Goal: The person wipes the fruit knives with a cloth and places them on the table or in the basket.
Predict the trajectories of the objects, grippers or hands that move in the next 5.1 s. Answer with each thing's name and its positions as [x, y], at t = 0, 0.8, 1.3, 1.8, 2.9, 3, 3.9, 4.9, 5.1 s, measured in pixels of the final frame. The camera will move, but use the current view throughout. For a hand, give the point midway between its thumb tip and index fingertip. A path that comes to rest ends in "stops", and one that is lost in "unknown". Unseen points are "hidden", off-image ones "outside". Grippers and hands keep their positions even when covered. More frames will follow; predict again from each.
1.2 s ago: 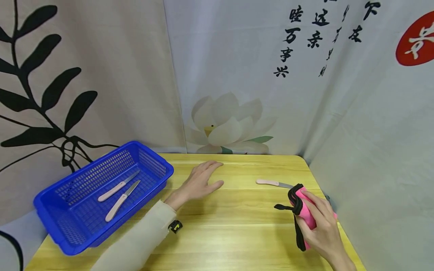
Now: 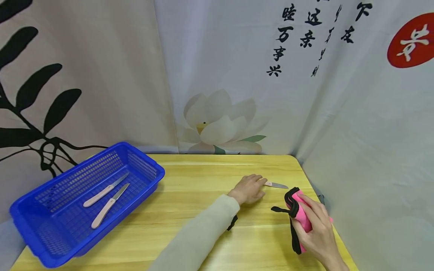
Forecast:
pink cloth with black trim: [300, 212] [298, 211] [289, 209] [265, 199] [227, 192] [227, 192] [237, 185] [221, 194] [220, 194]
fruit knife with pale pink handle: [270, 184] [263, 190] [245, 192] [222, 191] [204, 205] [203, 206] [193, 211] [189, 215] [187, 216]
left hand: [262, 186] [253, 192] [233, 193] [215, 191] [206, 194] [205, 194] [199, 196] stops
right hand: [290, 210] [289, 209] [280, 208] [256, 199] [218, 200] [218, 200] [228, 191] [211, 202] [211, 202]

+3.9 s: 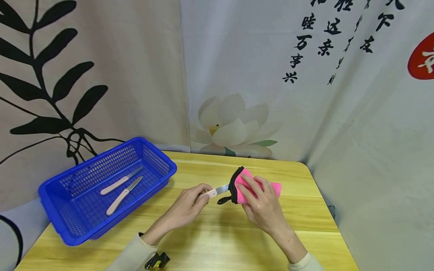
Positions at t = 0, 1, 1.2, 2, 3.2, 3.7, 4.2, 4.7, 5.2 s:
pink cloth with black trim: [247, 186] [230, 194] [229, 194] [240, 188] [231, 190] [229, 191] [237, 187] [244, 184] [254, 181]
right hand: [238, 192] [221, 200] [220, 201] [231, 195] [223, 196] [221, 198] [228, 194] [235, 190] [243, 187]

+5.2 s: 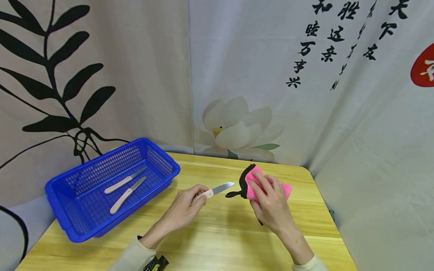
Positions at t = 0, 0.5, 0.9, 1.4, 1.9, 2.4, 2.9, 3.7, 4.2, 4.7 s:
pink cloth with black trim: [256, 184] [231, 194] [231, 192] [238, 188] [246, 186] [254, 184] [234, 191] [235, 190] [241, 187] [250, 184]
right hand: [245, 189] [223, 200] [223, 199] [230, 195] [236, 192] [245, 188] [225, 198] [227, 196] [233, 193] [241, 190]

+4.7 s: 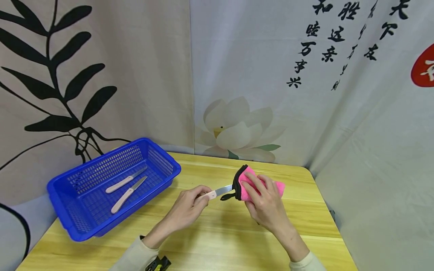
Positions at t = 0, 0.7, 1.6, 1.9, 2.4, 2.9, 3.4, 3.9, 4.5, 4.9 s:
pink cloth with black trim: [250, 184] [232, 193] [242, 186] [248, 185] [256, 184] [257, 186] [239, 190] [232, 192] [242, 187] [251, 184]
fruit knife with pale pink handle: [213, 194] [211, 195] [214, 195] [214, 195] [209, 193] [203, 187] [210, 194] stops
left hand: [208, 196] [211, 196] [210, 196] [209, 196] [204, 194] [200, 189] [206, 196] [209, 196] [207, 197] [205, 197]
right hand: [241, 189] [224, 199] [233, 193] [237, 191] [246, 190] [248, 191] [229, 196] [225, 198] [233, 194] [242, 190]

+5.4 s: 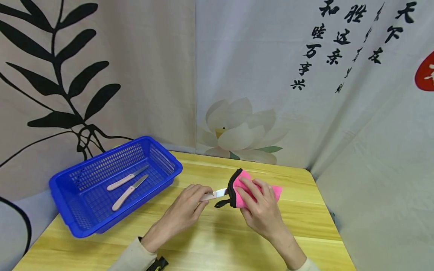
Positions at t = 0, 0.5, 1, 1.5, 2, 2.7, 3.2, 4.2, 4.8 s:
pink cloth with black trim: [246, 188] [232, 193] [239, 190] [249, 186] [253, 184] [235, 192] [242, 189] [253, 183] [233, 194]
right hand: [236, 195] [225, 200] [230, 197] [239, 191] [243, 189] [227, 200] [234, 195] [242, 189] [225, 201]

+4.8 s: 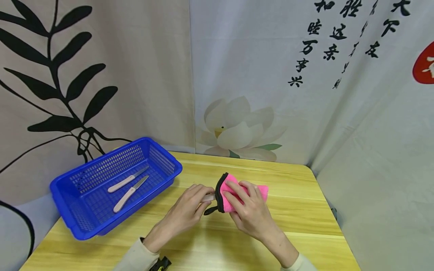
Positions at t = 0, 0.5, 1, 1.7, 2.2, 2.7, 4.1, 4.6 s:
pink cloth with black trim: [233, 193] [240, 189] [248, 186] [247, 185] [232, 193] [237, 190] [260, 194] [258, 204]
fruit knife with pale pink handle: [211, 196] [213, 197] [213, 197] [213, 194] [210, 197] [212, 197] [194, 187] [167, 173]
left hand: [209, 196] [208, 196] [208, 197] [206, 196] [209, 196] [207, 197] [186, 191] [160, 177]
right hand: [225, 199] [231, 195] [239, 192] [238, 191] [225, 200] [228, 197] [250, 198] [248, 208]

